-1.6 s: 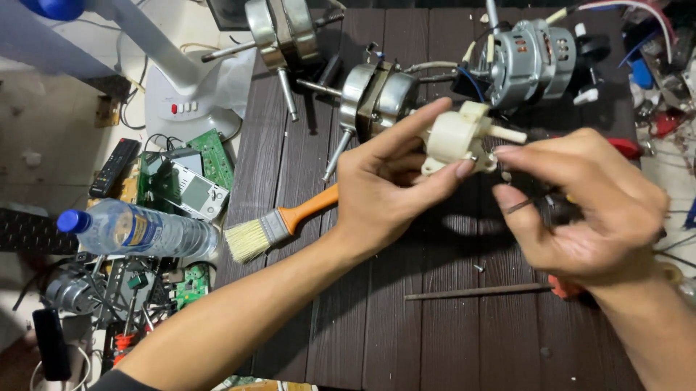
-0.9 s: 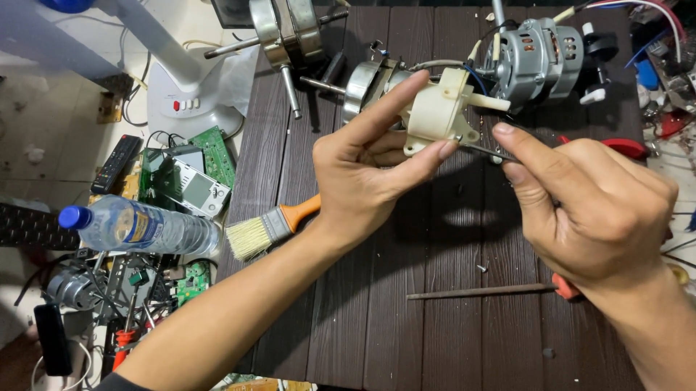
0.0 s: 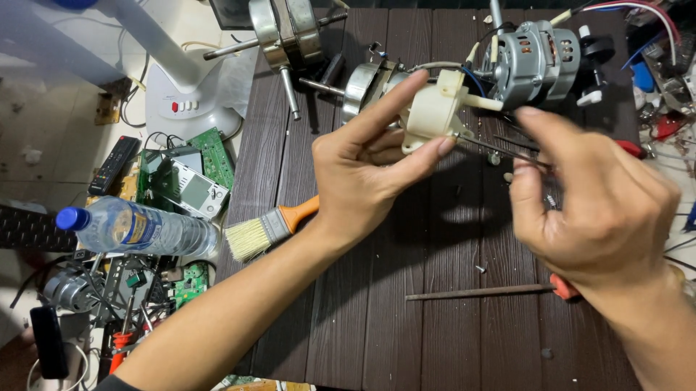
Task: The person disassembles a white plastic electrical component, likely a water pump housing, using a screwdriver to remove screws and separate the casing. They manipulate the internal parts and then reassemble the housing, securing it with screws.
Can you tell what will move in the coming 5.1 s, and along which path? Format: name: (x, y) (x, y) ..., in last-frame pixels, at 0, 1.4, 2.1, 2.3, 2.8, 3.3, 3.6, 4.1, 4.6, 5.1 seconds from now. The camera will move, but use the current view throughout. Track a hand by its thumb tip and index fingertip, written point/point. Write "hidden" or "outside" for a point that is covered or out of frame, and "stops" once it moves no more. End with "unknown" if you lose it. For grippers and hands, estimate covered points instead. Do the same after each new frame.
white plastic gear housing: (436, 111) (412, 91) (408, 90) (411, 92) (415, 88) (424, 95) (443, 102) (450, 107) (451, 122) (446, 117)
screwdriver with translucent red handle: (531, 161) (555, 136) (542, 139) (542, 139) (522, 153) (517, 184) (492, 171) (505, 189) (527, 214) (494, 183)
left hand: (449, 150)/(420, 76) (421, 120)/(387, 59) (420, 123)/(388, 59) (422, 123)/(392, 61) (420, 119)/(399, 56) (426, 121)/(411, 62) (442, 133)/(429, 72) (441, 136)/(438, 77) (441, 149)/(438, 93) (439, 144)/(435, 90)
right hand: (530, 153)/(529, 115) (591, 141)/(589, 131) (569, 136)/(571, 150) (568, 149)/(577, 125) (517, 158)/(531, 152) (489, 178)/(514, 164) (512, 184)/(495, 200) (510, 183)/(481, 195) (510, 195)/(478, 193) (487, 189)/(483, 167)

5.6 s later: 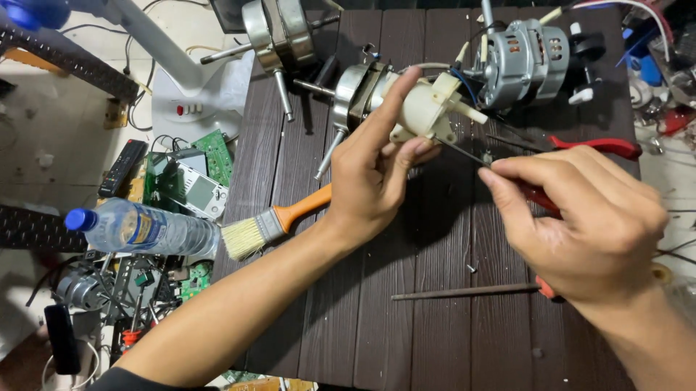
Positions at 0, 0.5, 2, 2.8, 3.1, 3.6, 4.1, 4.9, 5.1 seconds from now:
white plastic gear housing: (427, 109) (437, 111) (433, 112) (410, 119) (412, 121) (417, 127) (410, 124) (449, 160) (450, 160)
screwdriver with translucent red handle: (520, 186) (532, 193) (513, 162) (556, 158) (566, 152) (573, 150) (558, 162) (529, 195) (532, 200)
left hand: (425, 137)/(411, 80) (433, 145)/(416, 79) (428, 139)/(417, 78) (418, 140)/(417, 78) (415, 137)/(421, 82) (420, 146)/(429, 87) (411, 140)/(423, 84) (456, 179)/(466, 123) (458, 179)/(465, 122)
right hand: (486, 161)/(503, 169) (508, 176)/(518, 177) (512, 158)/(517, 150) (586, 145)/(567, 151) (554, 164)/(593, 105) (555, 156)/(580, 125) (532, 149)/(547, 155) (476, 180)/(482, 179) (472, 184)/(482, 169)

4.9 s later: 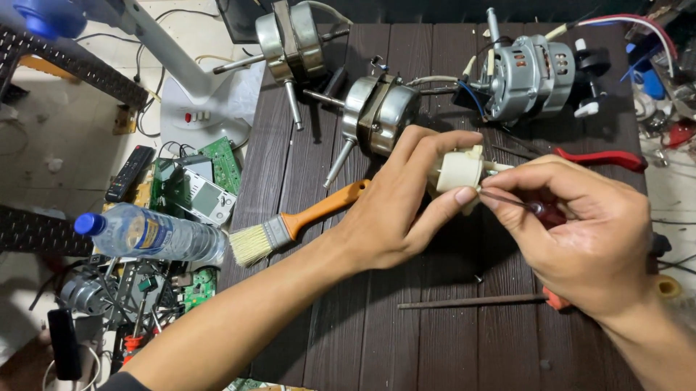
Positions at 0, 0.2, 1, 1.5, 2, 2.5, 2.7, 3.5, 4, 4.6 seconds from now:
left hand: (467, 191)/(476, 137) (468, 192)/(475, 137) (464, 191)/(472, 137) (465, 190)/(472, 137) (464, 190)/(473, 140) (465, 188)/(472, 139) (465, 190)/(473, 139) (464, 189)/(473, 143) (462, 186)/(474, 150) (463, 188)/(475, 152)
right hand: (485, 193)/(490, 192) (481, 197)/(491, 182) (488, 185)/(492, 186) (482, 196)/(489, 176) (479, 193)/(491, 174) (486, 192)/(493, 176) (482, 189)/(490, 185) (486, 184)/(491, 182) (494, 184)/(493, 182) (491, 185)/(496, 184)

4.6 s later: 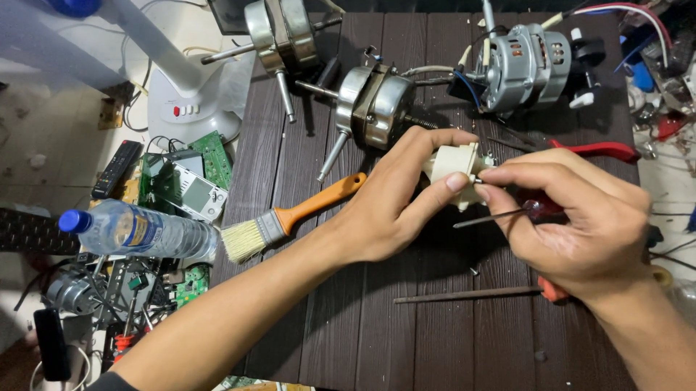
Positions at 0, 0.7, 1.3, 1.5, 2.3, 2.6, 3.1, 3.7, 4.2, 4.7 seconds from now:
white plastic gear housing: (455, 165) (450, 165) (457, 172) (459, 171) (465, 163) (463, 169) (461, 173) (431, 128) (423, 119) (425, 123)
screwdriver with translucent red handle: (533, 209) (519, 213) (542, 200) (549, 196) (555, 208) (553, 207) (544, 191) (566, 196) (529, 170) (524, 170)
left hand: (457, 179)/(469, 142) (453, 176)/(467, 138) (465, 192)/(465, 130) (468, 192)/(446, 140) (465, 198)/(471, 117) (464, 206)/(477, 131) (467, 210)/(473, 142) (432, 171)/(426, 90) (427, 163)/(416, 79) (429, 165)/(419, 83)
right hand: (486, 175)/(491, 175) (476, 191)/(478, 187) (472, 211)/(472, 190) (475, 209)/(482, 185) (487, 186)/(493, 181) (485, 194)/(492, 190) (474, 196)/(480, 183) (556, 174)/(541, 150) (547, 178)/(555, 167) (541, 175)/(545, 166)

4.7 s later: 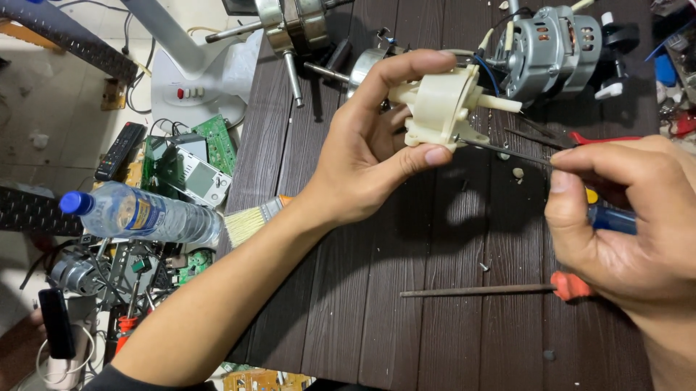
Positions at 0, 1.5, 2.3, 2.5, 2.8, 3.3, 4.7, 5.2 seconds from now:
white plastic gear housing: (444, 108) (430, 110) (427, 120) (430, 124) (429, 121) (416, 109) (445, 117) (453, 126)
screwdriver with translucent red handle: (546, 162) (594, 146) (589, 155) (583, 174) (583, 154) (558, 157) (511, 146) (521, 157)
left hand: (447, 153)/(439, 64) (421, 134)/(429, 83) (430, 144)/(449, 84) (431, 144)/(454, 90) (439, 141)/(452, 87) (421, 122)/(441, 73) (433, 138)/(480, 89) (429, 152)/(490, 95)
right hand: (564, 168)/(570, 159) (664, 126)/(637, 161) (636, 154)/(626, 145) (627, 149)/(605, 203) (626, 151)/(624, 142) (567, 164)/(575, 141) (526, 147)/(535, 140) (537, 157)/(535, 153)

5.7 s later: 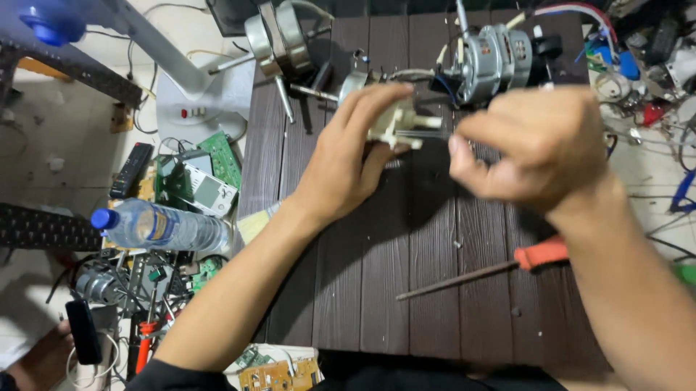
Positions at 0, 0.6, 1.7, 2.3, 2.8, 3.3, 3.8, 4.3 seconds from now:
white plastic gear housing: (396, 123) (401, 129) (407, 133) (447, 152) (434, 152) (434, 161) (442, 175) (439, 179)
screwdriver with translucent red handle: (444, 136) (445, 154) (453, 171) (530, 165) (472, 228) (530, 194) (509, 183) (497, 183)
left hand: (398, 141)/(406, 91) (413, 154)/(413, 91) (428, 156)/(425, 106) (470, 187)/(451, 120) (455, 186)/(451, 117) (459, 195)/(456, 127) (472, 194)/(473, 160) (469, 190)/(470, 169)
right hand: (457, 134)/(466, 143) (461, 155)/(458, 153) (463, 184)/(448, 168) (511, 180)/(507, 176) (463, 242)/(453, 230) (480, 217)/(488, 211) (475, 181)/(474, 175) (472, 178)/(470, 181)

